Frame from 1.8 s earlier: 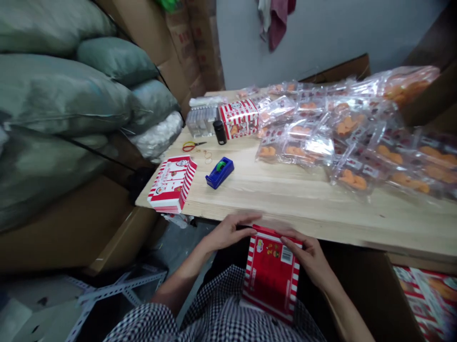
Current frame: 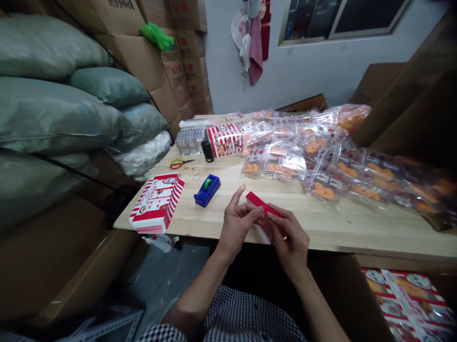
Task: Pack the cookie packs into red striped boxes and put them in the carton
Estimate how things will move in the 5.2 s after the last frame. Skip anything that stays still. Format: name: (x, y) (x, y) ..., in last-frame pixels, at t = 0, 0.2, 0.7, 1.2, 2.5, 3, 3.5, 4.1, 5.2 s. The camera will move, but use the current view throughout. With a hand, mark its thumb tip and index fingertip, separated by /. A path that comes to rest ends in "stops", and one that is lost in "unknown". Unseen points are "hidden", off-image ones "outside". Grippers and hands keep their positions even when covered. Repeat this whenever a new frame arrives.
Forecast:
red striped box: (263, 215) (264, 214) (261, 230) (257, 218) (262, 214) (266, 217) (268, 221) (267, 220) (257, 222)
clear cookie pack: (253, 163) (253, 163) (253, 163) (255, 160) (225, 238) (212, 220) (221, 223) (225, 217) (257, 208)
left hand: (265, 208)/(244, 185) (262, 210)/(246, 192) (253, 217)/(257, 209) (259, 178)/(253, 162) (207, 239)/(210, 231) (207, 230)/(206, 225) (214, 229)/(216, 227) (219, 213)/(219, 206) (244, 213)/(252, 208)
right hand: (273, 224)/(267, 216) (273, 225)/(267, 218) (282, 217)/(277, 202) (286, 215)/(284, 209) (268, 242)/(256, 203) (261, 236)/(251, 201) (263, 241)/(252, 203) (260, 239)/(252, 203) (277, 210)/(275, 206)

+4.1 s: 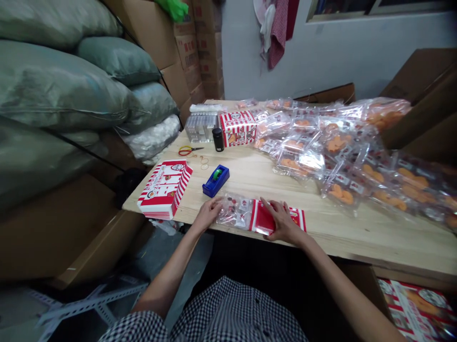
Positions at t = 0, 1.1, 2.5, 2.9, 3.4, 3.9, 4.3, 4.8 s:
red striped box: (277, 219) (271, 223) (263, 274) (258, 280) (259, 278) (260, 282) (261, 280) (261, 278)
clear cookie pack: (234, 211) (276, 209) (272, 245) (265, 246) hidden hidden hidden hidden
left hand: (228, 205)/(227, 198) (259, 212)/(267, 206) (258, 235)/(260, 238) (248, 243)/(256, 238) (250, 241)/(255, 239) (257, 244)/(261, 243) (262, 243)/(267, 239) (265, 239)/(264, 243)
right hand: (268, 236)/(263, 199) (295, 211)/(292, 206) (285, 244)/(281, 241) (278, 251)/(279, 246) (275, 252)/(271, 245) (273, 249)/(271, 250) (272, 245)/(267, 239) (269, 240)/(269, 241)

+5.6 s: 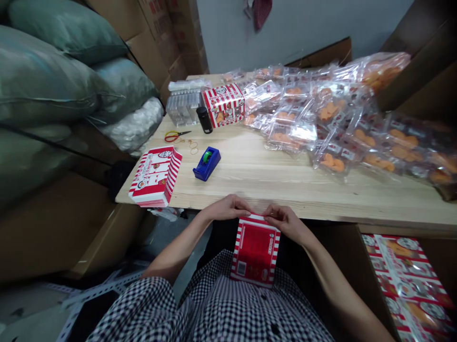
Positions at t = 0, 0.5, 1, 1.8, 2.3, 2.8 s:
red striped box: (256, 251) (254, 252) (251, 252) (255, 252) (254, 250) (268, 232)
left hand: (252, 217)/(257, 218) (247, 232)/(257, 218) (254, 222)/(250, 224) (264, 225)/(271, 227) (250, 229)/(256, 222) (199, 165)/(197, 169)
right hand: (263, 219)/(265, 220) (267, 224)/(256, 218) (267, 229)/(260, 219) (269, 230)/(262, 215) (266, 227)/(260, 223) (285, 218)/(278, 209)

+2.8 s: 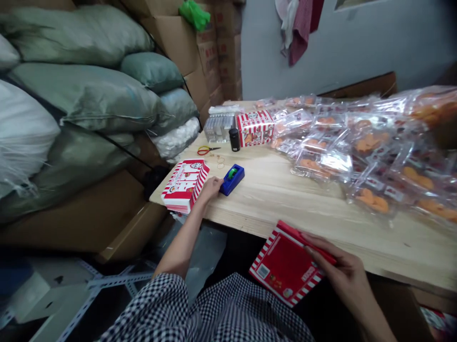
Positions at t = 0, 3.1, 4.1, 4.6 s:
red striped box: (289, 264) outside hidden hidden
red striped box: (186, 182) hidden (185, 182) (226, 181)
right hand: (310, 252)/(303, 240) outside unknown

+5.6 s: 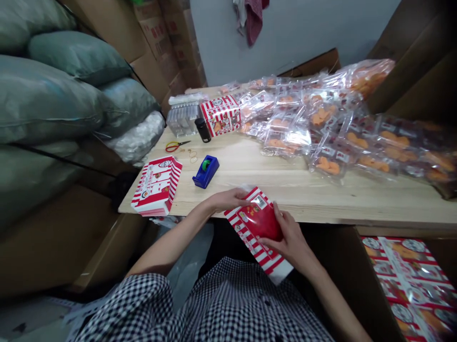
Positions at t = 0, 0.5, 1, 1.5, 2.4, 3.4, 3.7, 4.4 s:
red striped box: (260, 232) (263, 214) (263, 195) (266, 229) (258, 252) (260, 251) (260, 251) (261, 259)
left hand: (256, 206)/(258, 211) (263, 192)/(263, 187) (270, 215)/(257, 196) (258, 224)/(261, 222) (241, 215)/(246, 215) (247, 210)/(246, 209) (250, 208)/(248, 208) (250, 216)/(255, 221)
right hand: (262, 235)/(271, 204) (262, 228)/(278, 197) (256, 219)/(280, 196) (270, 223)/(274, 206) (278, 225)/(279, 209) (276, 215)/(274, 213) (276, 213)/(275, 207) (284, 223)/(276, 225)

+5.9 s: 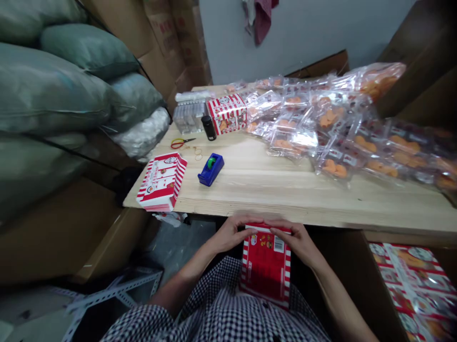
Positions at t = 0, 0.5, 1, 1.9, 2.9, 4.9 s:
red striped box: (266, 263) (269, 257) (277, 232) (264, 195) (260, 203) (257, 191)
clear cookie pack: (336, 162) (336, 162) (336, 162) (336, 162) (336, 162) (245, 235)
left hand: (256, 228)/(262, 218) (205, 168)/(204, 173) (200, 178)/(200, 182) (264, 185)/(245, 166) (257, 194)/(258, 196) (222, 233)/(232, 218)
right hand: (272, 229)/(267, 224) (279, 229)/(274, 223) (299, 206)/(299, 196) (273, 200)/(271, 189) (291, 191)/(289, 186) (279, 205)/(273, 209)

